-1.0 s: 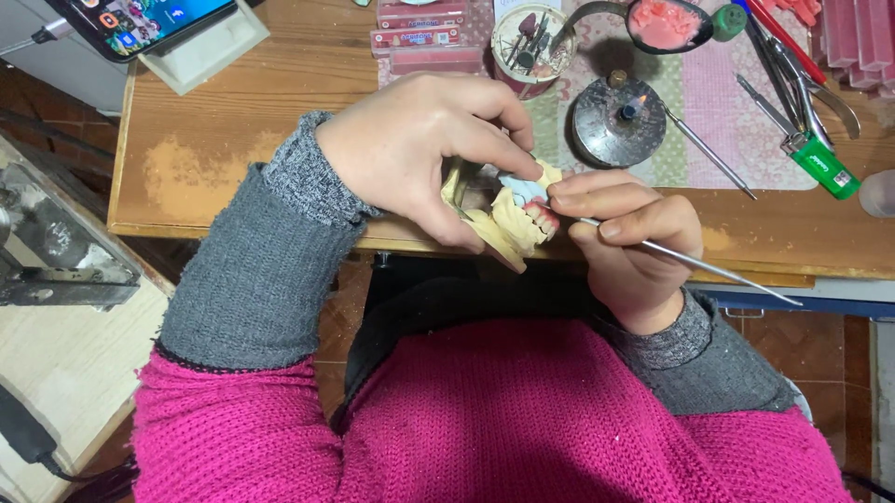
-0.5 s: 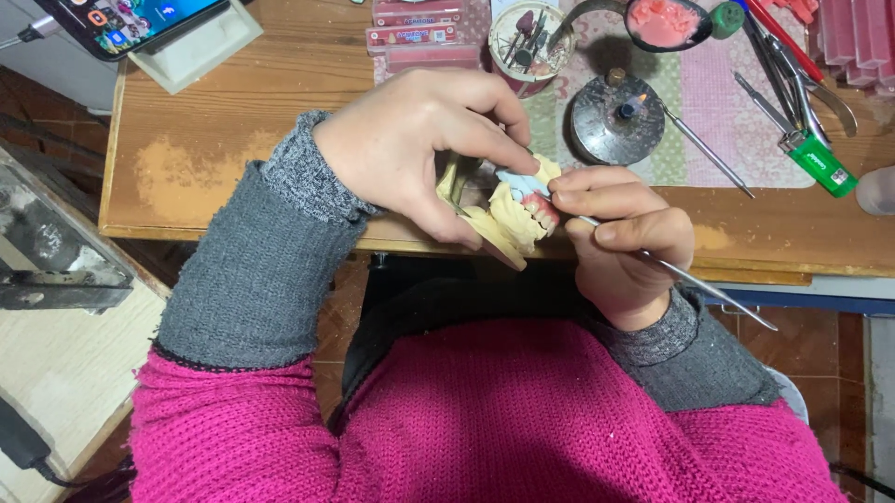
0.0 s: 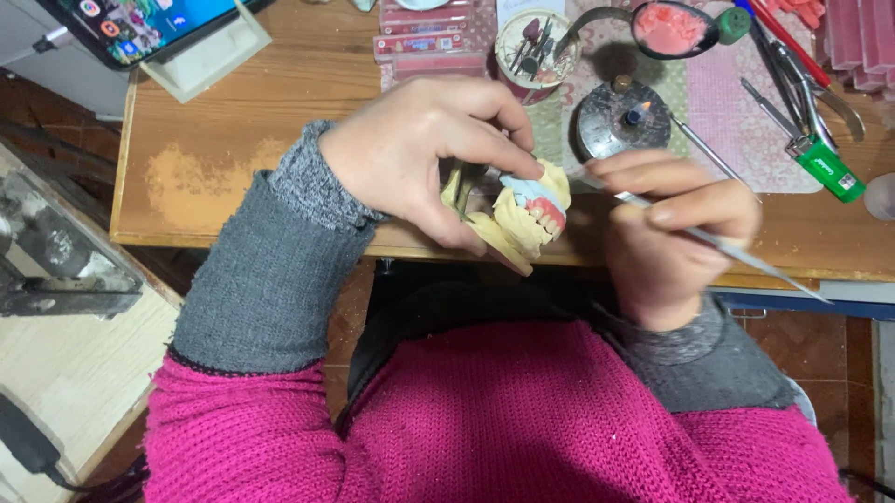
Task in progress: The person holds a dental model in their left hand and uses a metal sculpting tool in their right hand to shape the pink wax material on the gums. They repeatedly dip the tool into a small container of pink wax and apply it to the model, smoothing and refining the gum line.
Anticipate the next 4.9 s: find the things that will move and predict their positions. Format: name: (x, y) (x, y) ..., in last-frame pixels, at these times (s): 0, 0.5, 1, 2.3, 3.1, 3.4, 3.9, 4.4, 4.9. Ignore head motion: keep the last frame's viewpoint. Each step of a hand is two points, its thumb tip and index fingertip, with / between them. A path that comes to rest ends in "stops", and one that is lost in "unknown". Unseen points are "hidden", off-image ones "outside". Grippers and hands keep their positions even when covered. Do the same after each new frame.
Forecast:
yellow plaster dental model with pink wax gums: (526, 214) (529, 216) (532, 216) (528, 213) (545, 200) (565, 172) (582, 172) (594, 212) (579, 209)
long metal wax sculpting tool: (706, 238) (841, 3) (731, 224) (707, 265) outside (862, 7) (807, 218) (707, 251) (676, 263)
left hand: (474, 244)/(531, 172) (479, 245)/(542, 174) (480, 245)/(541, 175) (483, 245)/(541, 175) (493, 237)/(552, 156) (509, 220)/(561, 126) (532, 225)/(561, 129) (540, 267)/(566, 153) (523, 246)/(556, 142)
right hand: (628, 194)/(679, 201) (751, 21)/(759, 46) (612, 214)/(652, 216) (584, 222)/(615, 234) (777, 16)/(785, 34) (779, 25)/(783, 35) (737, 156)/(743, 136) (612, 300)/(694, 223) (576, 294)/(665, 230)

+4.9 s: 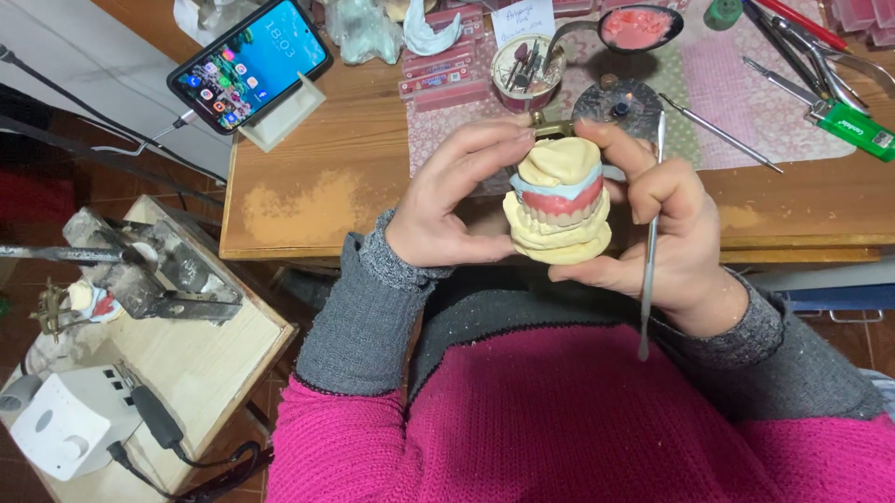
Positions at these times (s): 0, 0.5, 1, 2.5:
yellow plaster dental model with pink wax gums: (558, 198) (523, 199) (507, 185) (505, 184)
long metal wax sculpting tool: (652, 235) (611, 226) (632, 223) (646, 206)
left hand: (520, 239)/(524, 145) (524, 243)/(513, 144) (511, 224)/(486, 135) (519, 220)/(488, 133)
right hand: (567, 274)/(636, 207) (555, 266)/(597, 202) (576, 198)/(566, 177) (551, 192)/(578, 183)

